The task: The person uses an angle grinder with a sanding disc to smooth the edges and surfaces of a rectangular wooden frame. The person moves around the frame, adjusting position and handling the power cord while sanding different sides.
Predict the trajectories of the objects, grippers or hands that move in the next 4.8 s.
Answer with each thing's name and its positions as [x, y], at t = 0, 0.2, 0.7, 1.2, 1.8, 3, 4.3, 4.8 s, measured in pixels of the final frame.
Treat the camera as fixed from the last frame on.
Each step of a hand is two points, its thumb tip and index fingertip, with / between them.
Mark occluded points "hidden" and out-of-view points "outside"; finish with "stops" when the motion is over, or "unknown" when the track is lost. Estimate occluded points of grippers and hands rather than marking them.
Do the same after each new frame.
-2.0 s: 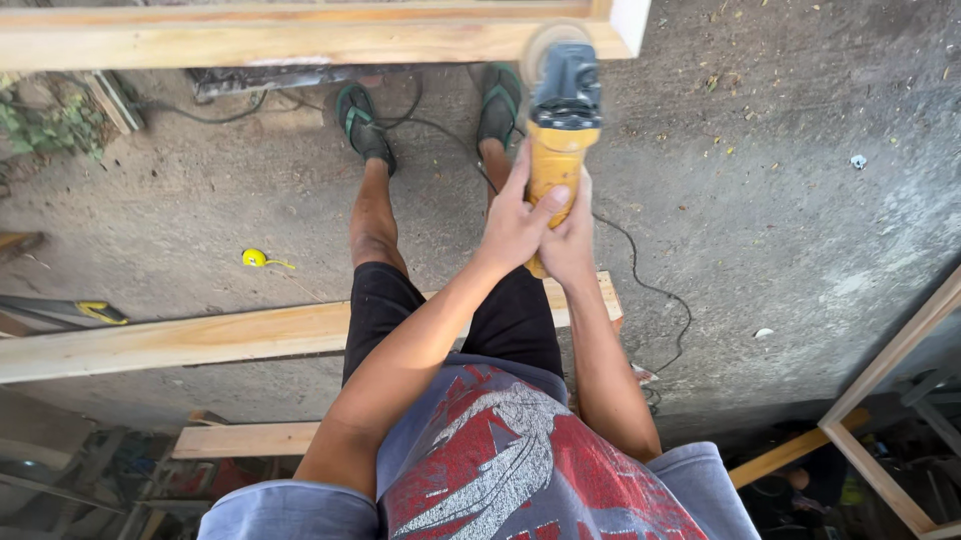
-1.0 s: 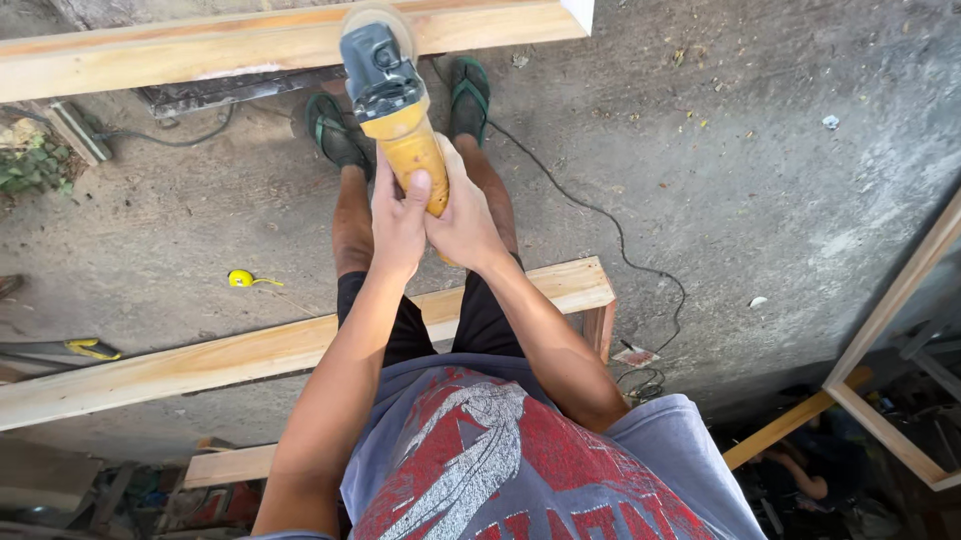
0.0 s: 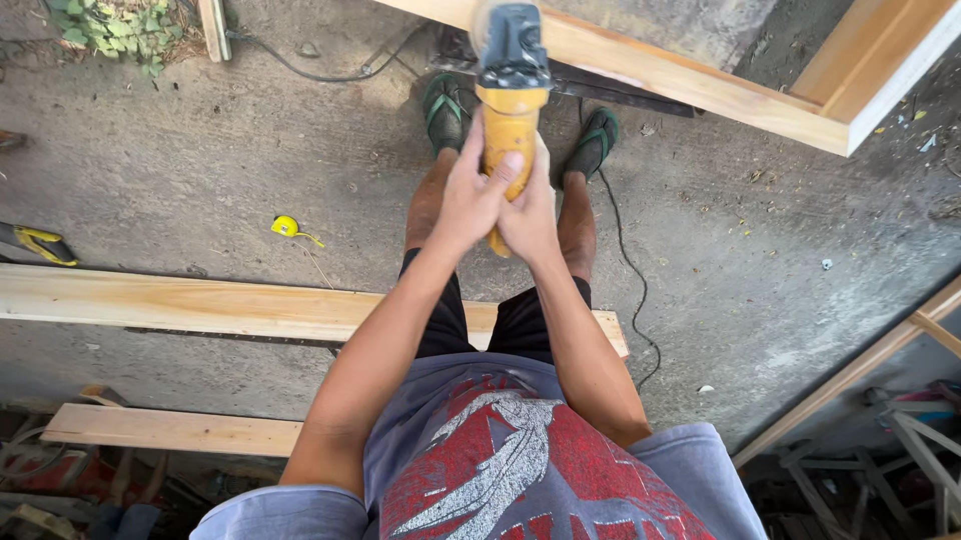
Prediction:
yellow angle grinder: [510, 117] [390, 78] [478, 124] [624, 172] [623, 157] [696, 181] [328, 72] outside
left hand: [516, 155]/[487, 107] [397, 115]/[382, 69] [485, 161]/[462, 108] [628, 204]/[603, 148] [636, 195]/[612, 145] [695, 217]/[666, 159] [330, 117]/[309, 58] [223, 16]/outside
right hand: [485, 174]/[528, 121] [382, 148]/[428, 83] [452, 181]/[507, 131] [587, 210]/[630, 176] [591, 212]/[642, 169] [654, 224]/[690, 192] [296, 134]/[339, 84] [214, 53]/outside

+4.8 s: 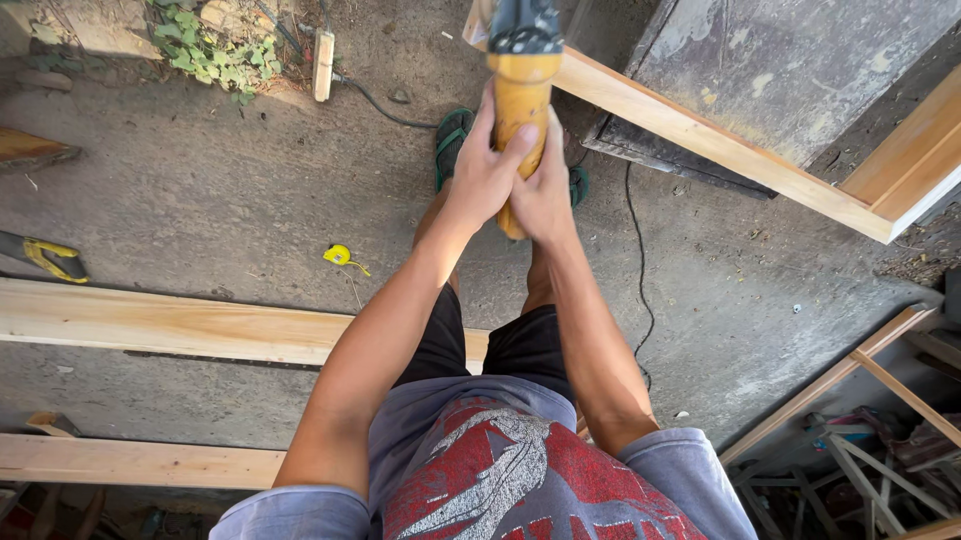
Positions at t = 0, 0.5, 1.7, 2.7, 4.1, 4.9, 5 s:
yellow angle grinder: [522, 93] [500, 122] [545, 159] [773, 251] [470, 145] [668, 228] [691, 239]
left hand: [532, 129]/[501, 73] [519, 159]/[480, 114] [549, 194]/[511, 144] [767, 278]/[751, 232] [483, 188]/[474, 145] [670, 262]/[663, 227] [696, 270]/[689, 235]
right hand: [498, 150]/[539, 95] [495, 182]/[527, 123] [513, 206]/[552, 159] [734, 283]/[755, 262] [457, 181]/[493, 143] [646, 247]/[682, 225] [673, 254]/[704, 236]

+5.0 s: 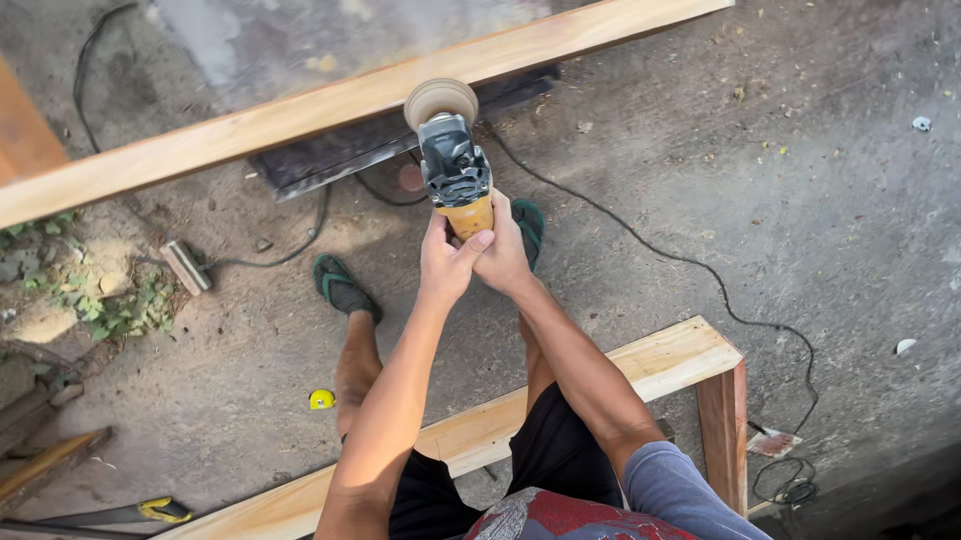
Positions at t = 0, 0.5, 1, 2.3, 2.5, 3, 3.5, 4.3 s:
yellow angle grinder: [464, 201] [694, 126] [815, 151] outside outside outside [123, 126] outside
left hand: [492, 232]/[469, 196] [712, 165]/[672, 114] [815, 215]/[763, 138] outside/[28, 163] outside/[32, 163] outside/[15, 168] [122, 154]/[183, 134] outside/[735, 14]
right hand: [457, 232]/[484, 184] [661, 165]/[689, 131] [752, 215]/[784, 154] outside outside outside [77, 169]/[143, 153] outside

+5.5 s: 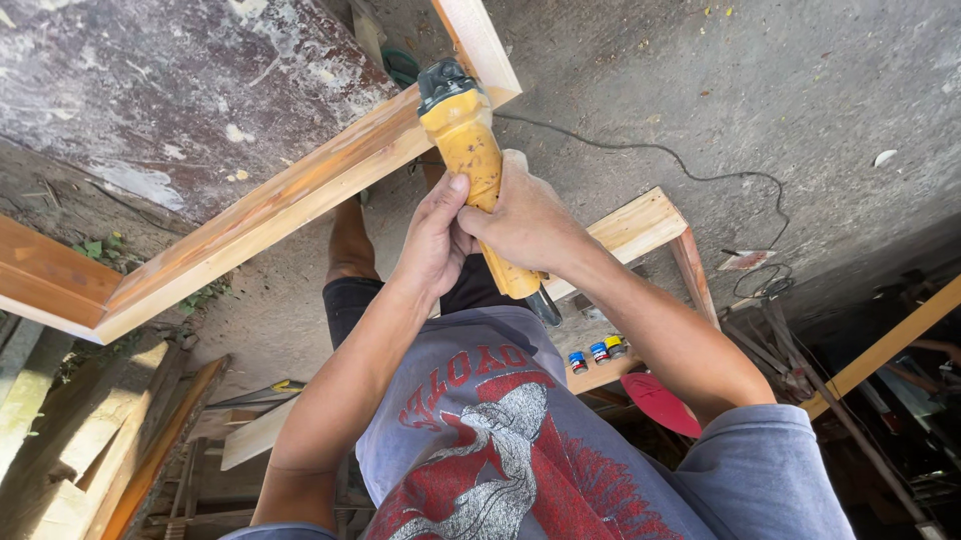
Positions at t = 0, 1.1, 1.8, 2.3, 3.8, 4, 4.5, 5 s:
yellow angle grinder: [470, 158] [335, 343] [568, 263] [525, 177] [498, 148] [497, 143] [495, 123] [482, 150]
left hand: [460, 174]/[486, 158] [369, 382]/[348, 332] [415, 221]/[386, 187] [352, 160]/[338, 151] [368, 153]/[351, 139] [364, 153]/[349, 138] [373, 157]/[355, 140] [378, 159]/[356, 147]
right hand: [462, 210]/[489, 178] [368, 405]/[362, 327] [542, 295]/[544, 264] [497, 210]/[489, 179] [473, 176]/[476, 143] [471, 172]/[471, 140] [475, 151]/[471, 117] [466, 179]/[460, 145]

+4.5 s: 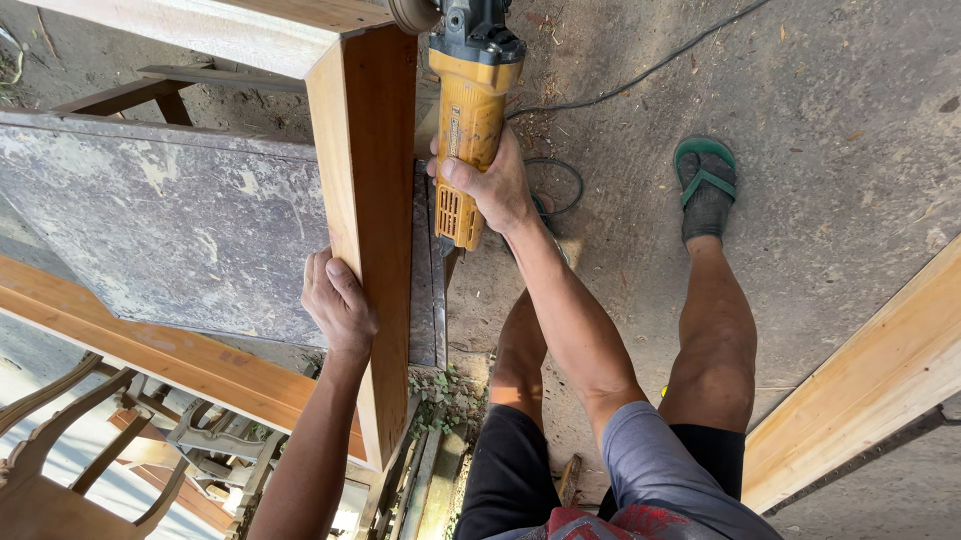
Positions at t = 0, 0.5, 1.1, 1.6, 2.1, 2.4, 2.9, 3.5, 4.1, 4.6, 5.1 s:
yellow angle grinder: [471, 105] [489, 153] [458, 149] [486, 124] [470, 156] [486, 143] [473, 155] [472, 158] [591, 140] outside outside
left hand: [333, 258]/[346, 246] [332, 258]/[347, 253] [334, 257]/[349, 260] [335, 258]/[350, 266] [336, 259]/[348, 272] [334, 260]/[348, 270] [333, 260]/[349, 272] [334, 259]/[349, 267] [331, 263]/[347, 257] [342, 266]/[347, 261] [371, 262]/[364, 273]
right hand: [448, 167]/[448, 125] [465, 210]/[465, 169] [437, 210]/[438, 157] [466, 179]/[465, 142] [456, 214]/[446, 171] [470, 197]/[459, 162] [457, 208]/[447, 173] [454, 216]/[443, 179] [585, 207]/[563, 177] outside/[842, 36] outside

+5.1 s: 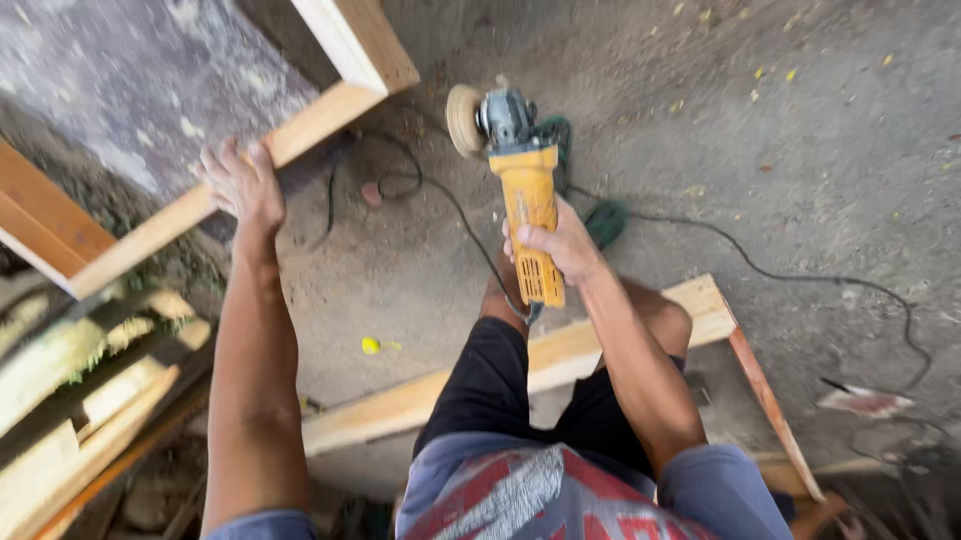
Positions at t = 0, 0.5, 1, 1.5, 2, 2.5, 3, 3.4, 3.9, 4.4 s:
yellow angle grinder: [526, 192] [500, 157] [492, 154] [504, 127] [504, 137] [505, 131] [629, 148] [913, 154] hidden hidden
black power cord: [435, 186] [435, 186] [435, 186] [435, 186] [435, 186] [435, 186] [503, 224] [580, 297] [457, 353] [375, 467]
white extension socket block: [254, 261] [254, 261] [254, 261] [254, 261] [254, 261] [254, 261] [254, 261] [254, 261] [254, 261] outside
left hand: [254, 142]/[228, 134] [255, 144]/[221, 139] [252, 149]/[220, 142] [250, 154]/[218, 146] [250, 153]/[217, 145] [254, 152]/[221, 144] [448, 202]/[399, 156] [478, 329]/[471, 334] [254, 491]/[253, 489] outside
right hand: [520, 229]/[514, 199] [505, 195]/[491, 170] [500, 192]/[482, 170] [509, 159]/[499, 143] [514, 171]/[498, 148] [513, 159]/[501, 142] [623, 186]/[609, 169] [907, 219]/[828, 159] unknown

